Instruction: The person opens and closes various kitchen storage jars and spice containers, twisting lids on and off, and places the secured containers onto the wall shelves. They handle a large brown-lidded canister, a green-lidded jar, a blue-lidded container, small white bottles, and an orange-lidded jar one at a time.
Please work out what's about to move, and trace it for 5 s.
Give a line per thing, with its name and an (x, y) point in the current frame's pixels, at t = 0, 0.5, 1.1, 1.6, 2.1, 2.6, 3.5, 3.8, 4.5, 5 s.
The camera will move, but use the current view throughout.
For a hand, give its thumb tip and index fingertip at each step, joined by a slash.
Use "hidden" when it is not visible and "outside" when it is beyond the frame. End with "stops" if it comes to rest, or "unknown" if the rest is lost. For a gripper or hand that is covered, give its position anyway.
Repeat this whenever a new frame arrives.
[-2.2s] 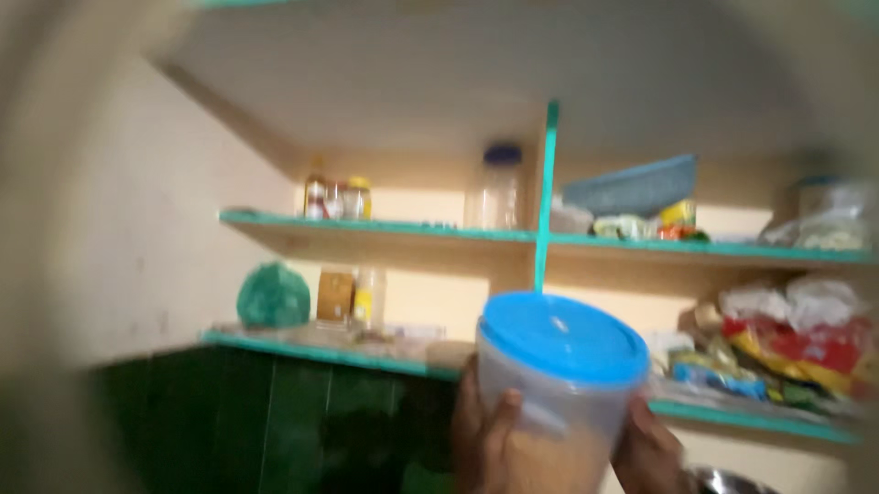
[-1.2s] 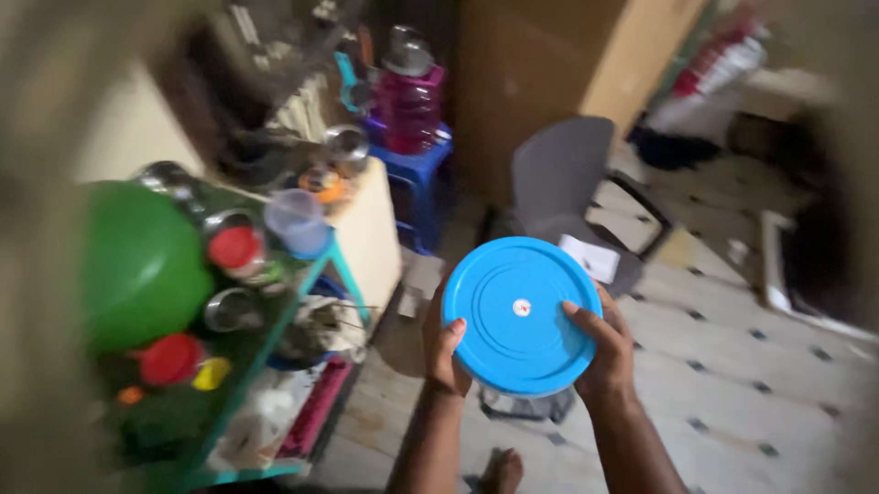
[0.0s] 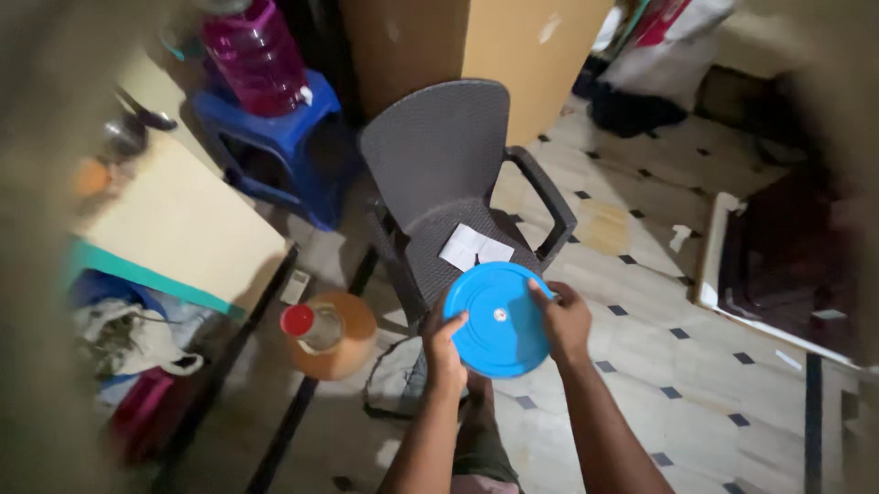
large clear plastic container of lentils: (499, 329) (491, 263) (497, 258) (507, 241) (504, 236) (516, 243) (495, 255) stops
large round blue lid: (499, 318) (490, 251) (498, 246) (507, 223) (502, 218) (517, 231) (529, 253) (514, 248) (509, 246) (496, 272)
left hand: (463, 319)/(456, 291) (460, 250)/(451, 246) (514, 277)/(473, 219) (521, 255)/(475, 227) (512, 249)/(478, 227) (507, 235)/(475, 220) (515, 264)/(509, 254) (514, 287)/(514, 279) (504, 273)/(482, 267) (492, 275)/(493, 275)
right hand: (532, 286)/(544, 290) (497, 225)/(507, 213) (498, 250)/(516, 211) (465, 234)/(489, 184) (472, 223)/(476, 183) (480, 198)/(486, 192) (549, 221)/(549, 221) (545, 251)/(546, 237) (536, 261)/(546, 246) (512, 267)/(503, 256)

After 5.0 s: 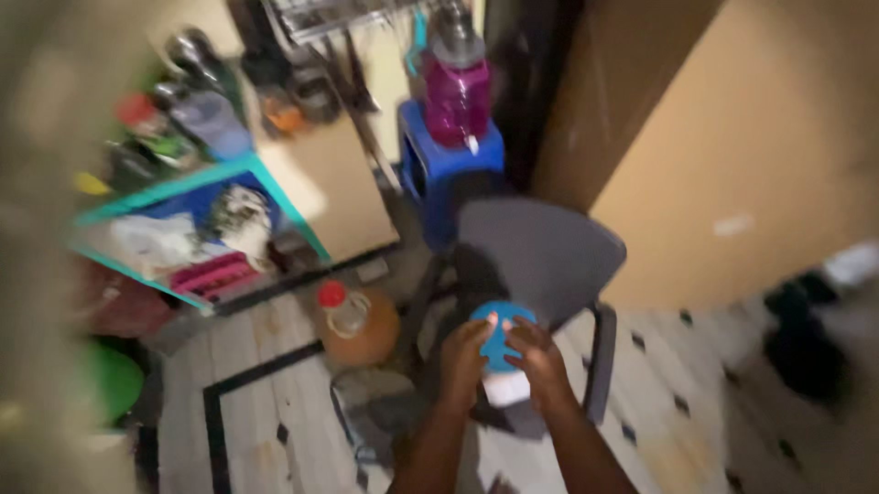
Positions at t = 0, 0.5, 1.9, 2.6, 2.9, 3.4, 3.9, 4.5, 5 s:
left hand: (489, 322)/(494, 328) (124, 488)/(161, 409) outside outside outside outside outside outside outside
right hand: (511, 329)/(515, 321) (214, 414)/(200, 389) outside outside outside outside outside outside outside

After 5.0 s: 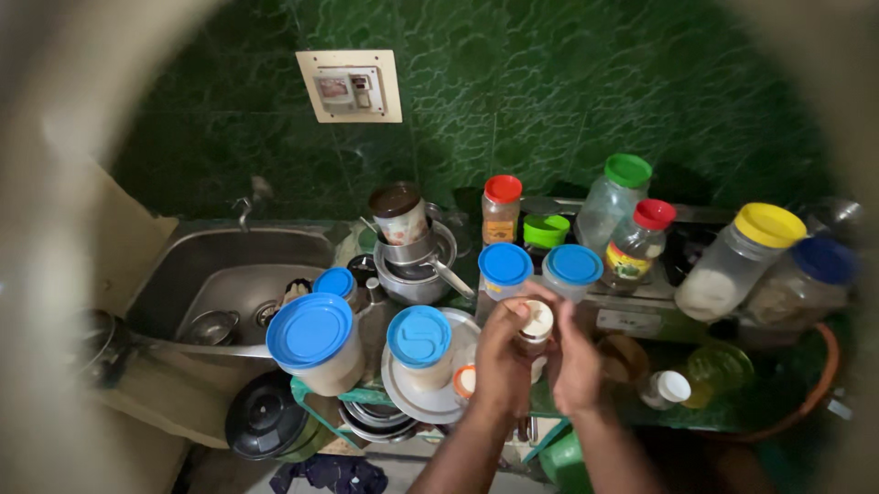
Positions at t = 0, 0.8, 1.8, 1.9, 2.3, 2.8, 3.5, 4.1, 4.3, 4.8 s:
small white bottle with white cap: (533, 327) (515, 331) (520, 314) (513, 313) (529, 346) (521, 342) (514, 307) (508, 322) (508, 309) (510, 312)
left hand: (517, 310)/(533, 304) (497, 315)/(514, 312) (541, 324)/(525, 299) (536, 325)/(522, 300) (540, 388)/(551, 345) (540, 354)/(538, 327) (528, 323)/(535, 303) (505, 369)/(521, 340) (510, 352)/(526, 322) (528, 315)/(528, 297)
right hand: (564, 305)/(536, 286) (530, 312)/(505, 303) (494, 323)/(514, 297) (487, 324)/(507, 290) (503, 376)/(489, 351) (486, 372)/(502, 344) (503, 317)/(502, 288) (517, 329)/(491, 303) (503, 318)/(494, 289) (499, 332)/(504, 284)

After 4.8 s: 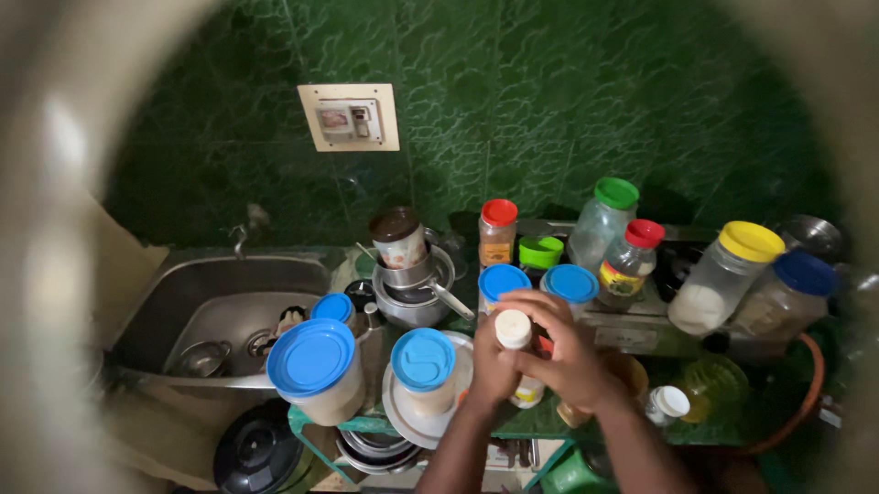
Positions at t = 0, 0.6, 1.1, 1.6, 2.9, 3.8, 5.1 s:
small white bottle with white cap: (512, 333) (534, 342) (531, 328) (513, 333) (520, 326) (523, 318) (545, 340)
left hand: (531, 335)/(529, 318) (551, 387)/(556, 353) (553, 331)/(536, 320) (537, 335)/(528, 324) (533, 327)/(521, 321) (538, 351)/(536, 300) (536, 353)/(531, 324)
right hand: (505, 353)/(508, 306) (527, 359)/(535, 331) (514, 341)/(538, 313) (501, 353)/(525, 317) (496, 331)/(538, 332) (518, 327)/(519, 293) (541, 350)/(549, 318)

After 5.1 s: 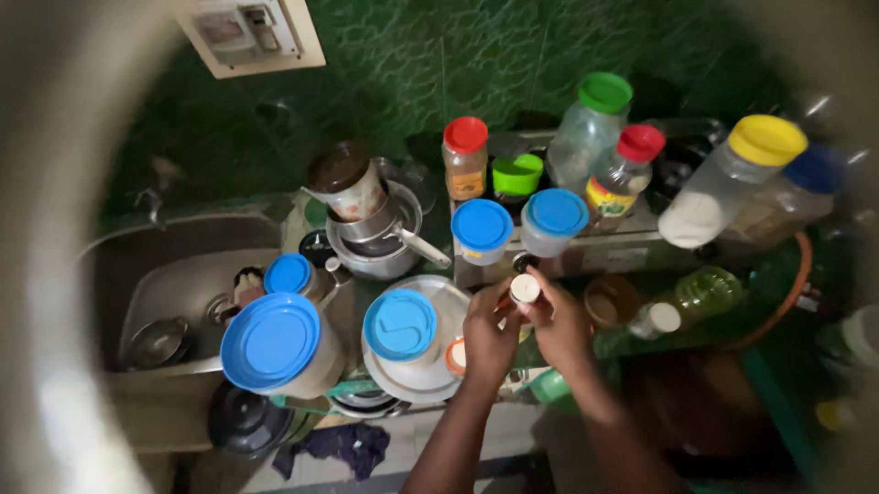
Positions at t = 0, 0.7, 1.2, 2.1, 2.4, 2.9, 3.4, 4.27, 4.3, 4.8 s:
small clear spice bottle with white cap: hidden hidden (446, 331) (446, 331) (446, 331) (446, 331) (454, 333) (472, 337) (471, 337) (456, 370)
left hand: (516, 309)/(507, 278) (539, 301)/(522, 260) (657, 334)/(644, 299) (655, 359)/(639, 330) (597, 357)/(568, 328) (584, 361)/(560, 335) (481, 356)/(463, 338) (473, 354)/(464, 338) (471, 356)/(464, 341) (468, 381)/(444, 370)
right hand: (521, 305)/(527, 267) (548, 296)/(563, 254) (835, 350)/(782, 312) (675, 338)/(653, 328) (615, 346)/(608, 338) (596, 346)/(594, 337) (504, 360)/(502, 341) (488, 352)/(479, 342) (489, 352)/(480, 346) (479, 353)/(470, 327)

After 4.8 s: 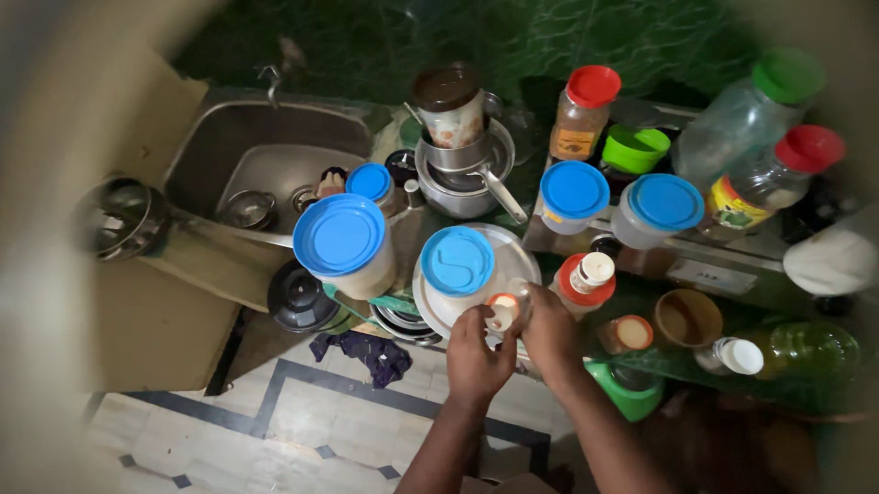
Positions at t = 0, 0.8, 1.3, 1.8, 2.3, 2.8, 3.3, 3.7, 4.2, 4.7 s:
small clear spice bottle with white cap: (500, 318) (506, 330) (532, 274) (541, 287) (541, 262) (538, 257) (538, 282) (533, 270) (519, 281) (521, 279)
left hand: (511, 329)/(492, 311) (519, 336)/(501, 310) (552, 305)/(527, 256) (580, 320)/(540, 259) (571, 300)/(542, 247) (557, 295)/(524, 235) (545, 325)/(499, 229) (548, 307)/(502, 247) (486, 278)/(508, 253) (491, 277)/(491, 256)
right hand: (529, 311)/(528, 283) (536, 302)/(532, 276) (566, 302)/(585, 247) (601, 318)/(608, 300) (584, 256)/(562, 232) (541, 282)/(541, 235) (547, 317)/(530, 267) (518, 314)/(553, 252) (529, 305)/(525, 273) (530, 264)/(488, 251)

